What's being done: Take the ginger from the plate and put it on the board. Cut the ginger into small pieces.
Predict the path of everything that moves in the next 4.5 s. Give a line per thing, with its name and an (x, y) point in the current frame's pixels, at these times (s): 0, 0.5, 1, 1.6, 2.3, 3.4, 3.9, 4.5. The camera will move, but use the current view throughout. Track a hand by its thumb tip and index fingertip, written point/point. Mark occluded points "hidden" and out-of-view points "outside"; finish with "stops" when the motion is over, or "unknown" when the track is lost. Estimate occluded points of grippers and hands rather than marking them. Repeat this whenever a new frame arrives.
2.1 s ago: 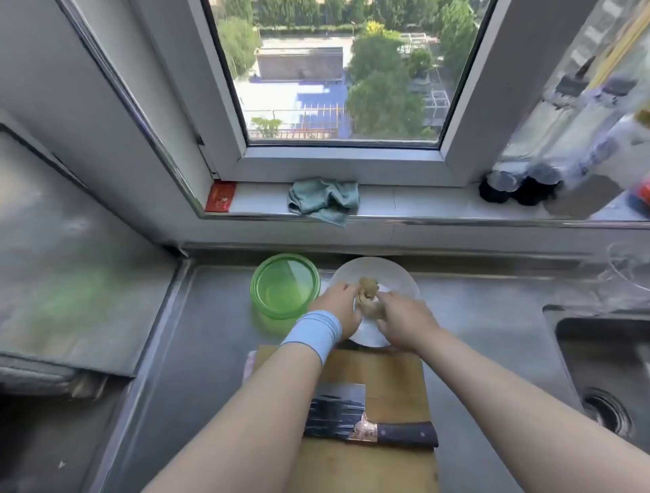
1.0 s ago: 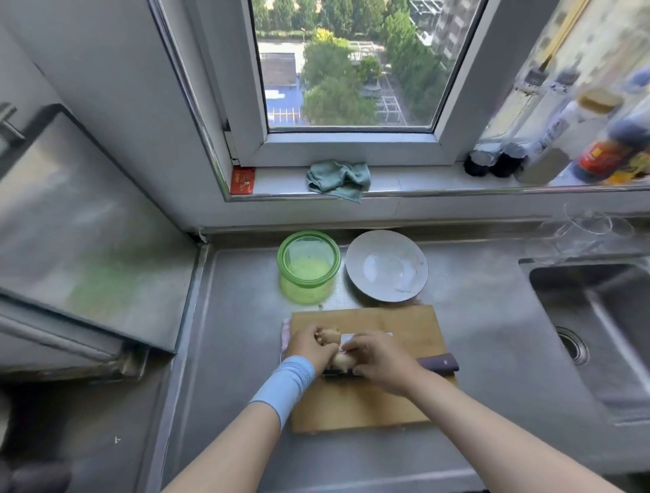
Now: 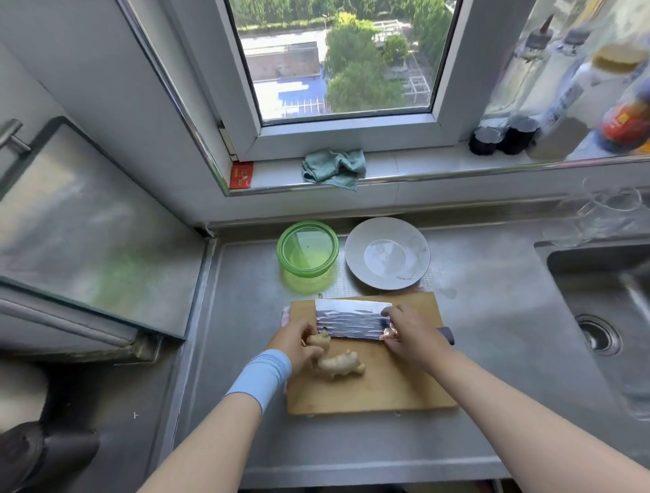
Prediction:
ginger root: (335, 360) (328, 364) (343, 365) (348, 368) (328, 342) (324, 330) stops
cleaver with dark handle: (374, 322) (375, 318) (375, 318) (375, 319) (377, 309) (375, 364) stops
left hand: (317, 355)/(311, 343) (299, 336)/(294, 323) (330, 350)/(326, 347) (350, 400)/(353, 360) (311, 333)/(309, 324) (334, 337)/(332, 344) (329, 342)/(334, 345) (336, 346)/(338, 347)
right hand: (387, 337)/(384, 315) (346, 376)/(336, 350) (347, 356)/(352, 350) (401, 338)/(389, 311) (394, 330)/(385, 317) (392, 384)/(386, 370) (395, 381)/(393, 374) (395, 378)/(405, 385)

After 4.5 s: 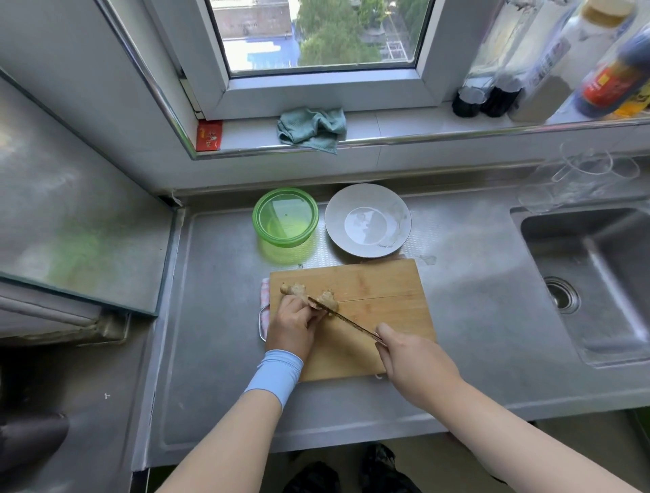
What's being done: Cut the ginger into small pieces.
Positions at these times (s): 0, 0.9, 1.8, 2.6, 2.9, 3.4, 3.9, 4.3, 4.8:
ginger root: (311, 300) (304, 296) (315, 301) (309, 328) (311, 332) (301, 335) (305, 331) (330, 329) (334, 331)
cleaver with dark handle: (362, 329) (352, 326) (370, 300) (369, 284) stops
knobby ginger chunk: hidden hidden hidden (328, 301) (328, 301) (302, 287) (296, 287) stops
left hand: (319, 315)/(320, 315) (316, 320)/(316, 316) (321, 311)/(318, 311) (298, 337)/(306, 305) (297, 341)/(300, 313) (288, 343)/(293, 324) (296, 340)/(299, 324) (325, 338)/(324, 312) (334, 324)/(326, 326)
right hand: (379, 343)/(389, 349) (370, 342)/(377, 351) (389, 308)/(401, 329) (382, 310)/(371, 293) (384, 312)/(372, 298) (306, 294)/(293, 276) (319, 328)/(314, 311) (352, 322)/(344, 304) (389, 317)/(382, 277)

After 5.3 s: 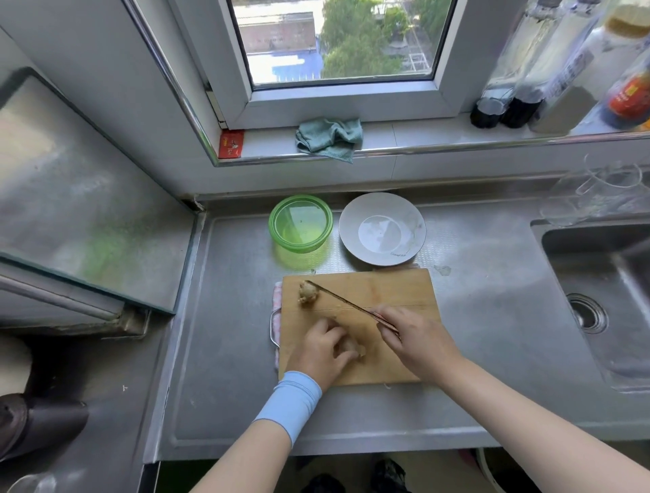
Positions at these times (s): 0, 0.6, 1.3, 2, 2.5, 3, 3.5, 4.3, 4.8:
ginger root: (349, 345) (347, 346) (349, 344) (346, 342) (341, 338) (336, 333) (339, 334) (340, 334) (331, 341)
cleaver with dark handle: (364, 310) (345, 316) (343, 317) (366, 299) (382, 299) (369, 315) (365, 326) (360, 317) (357, 308)
left hand: (356, 351)/(348, 338) (334, 337)/(340, 329) (337, 334)/(341, 327) (317, 330)/(329, 321) (322, 344)/(319, 337) (332, 341)/(329, 334) (336, 340)/(345, 327) (336, 335)/(340, 336) (315, 333)/(324, 327)
right hand: (377, 325)/(368, 313) (369, 324)/(361, 320) (364, 324)/(364, 322) (389, 312)/(382, 308) (401, 313)/(392, 306) (388, 327)/(378, 317) (392, 331)/(382, 324) (380, 319)/(387, 321) (380, 316)/(393, 326)

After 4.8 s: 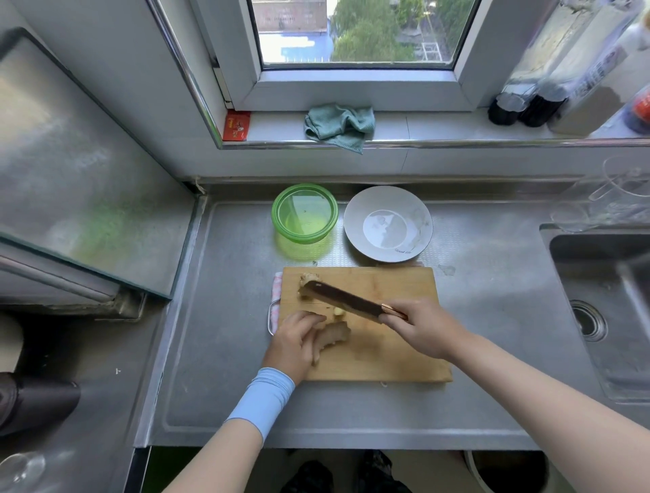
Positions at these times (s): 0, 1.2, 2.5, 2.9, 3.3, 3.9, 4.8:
ginger root: (330, 335) (330, 337) (324, 336) (325, 340) (322, 336) (320, 346) (320, 346)
cleaver with dark handle: (361, 306) (367, 302) (342, 337) (340, 332) (332, 330) (374, 277) (369, 279)
short oblong ginger segment: hidden hidden hidden hidden hidden (327, 321) (327, 287)
left hand: (315, 327)/(324, 321) (318, 353)/(320, 333) (323, 352)/(322, 345) (324, 354)/(321, 349) (323, 350)/(318, 345) (302, 300)/(320, 281) (316, 289)/(323, 283)
right hand: (382, 314)/(395, 326) (386, 318)/(385, 327) (363, 349)/(364, 345) (363, 338)/(374, 347) (353, 340)/(365, 346) (389, 295)/(379, 292) (383, 313)/(378, 287)

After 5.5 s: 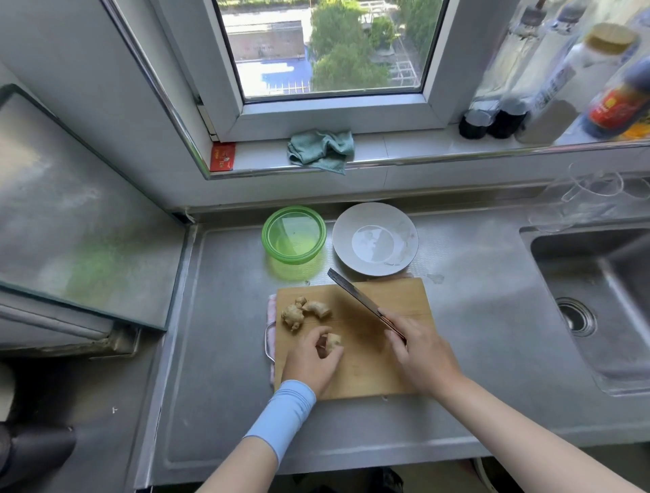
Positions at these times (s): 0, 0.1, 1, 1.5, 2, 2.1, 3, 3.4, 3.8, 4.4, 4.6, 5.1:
ginger root: (331, 343) (339, 340) (334, 347) (330, 352) (327, 361) hidden hidden hidden hidden hidden hidden hidden
cleaver with dark handle: (370, 303) (375, 309) (373, 336) (369, 344) (349, 352) (347, 355) (340, 364) (340, 363) (342, 362) (343, 360) (343, 358) (335, 356)
left hand: (340, 350)/(336, 334) (348, 347)/(342, 332) (335, 353)/(332, 347) (325, 364)/(326, 352) (317, 365)/(327, 357) (315, 370)/(326, 357) (315, 368)/(323, 359) (313, 363)/(323, 359) (313, 371)/(324, 360) (316, 365)/(325, 361) stops
right hand: (388, 330)/(379, 308) (392, 334)/(382, 313) (393, 352)/(390, 347) (392, 355)/(388, 354) (373, 364)/(369, 359) (370, 365)/(368, 361) (368, 377)/(359, 367) (364, 373)/(360, 364) (367, 372)/(362, 365) (369, 371)/(369, 367) (369, 369)/(371, 368) (359, 366)/(362, 365)

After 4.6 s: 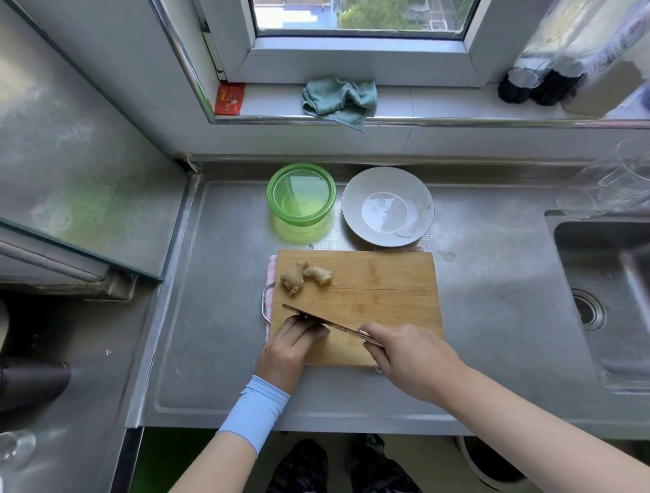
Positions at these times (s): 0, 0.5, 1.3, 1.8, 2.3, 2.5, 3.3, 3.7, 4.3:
cleaver with dark handle: (340, 326) (332, 324) (334, 312) (381, 285) (393, 291) (388, 298) (415, 266) (390, 272) (368, 314)
thin ginger slice: hidden hidden hidden (369, 269) (374, 267) (364, 274) (333, 260) stops
left hand: (311, 327)/(322, 326) (311, 330)/(322, 325) (311, 335)/(322, 330) (337, 310)/(332, 301) (313, 294)/(316, 299) (330, 255)/(329, 248) (338, 261)/(333, 259) (331, 283)/(335, 282) (331, 323)/(339, 316)
right hand: (366, 340)/(368, 339) (356, 335)/(359, 335) (355, 324)/(356, 329) (404, 312)/(397, 287) (409, 319)/(405, 290) (409, 321)/(400, 295) (435, 296)/(430, 276) (407, 293)/(402, 275) (396, 328)/(388, 312)

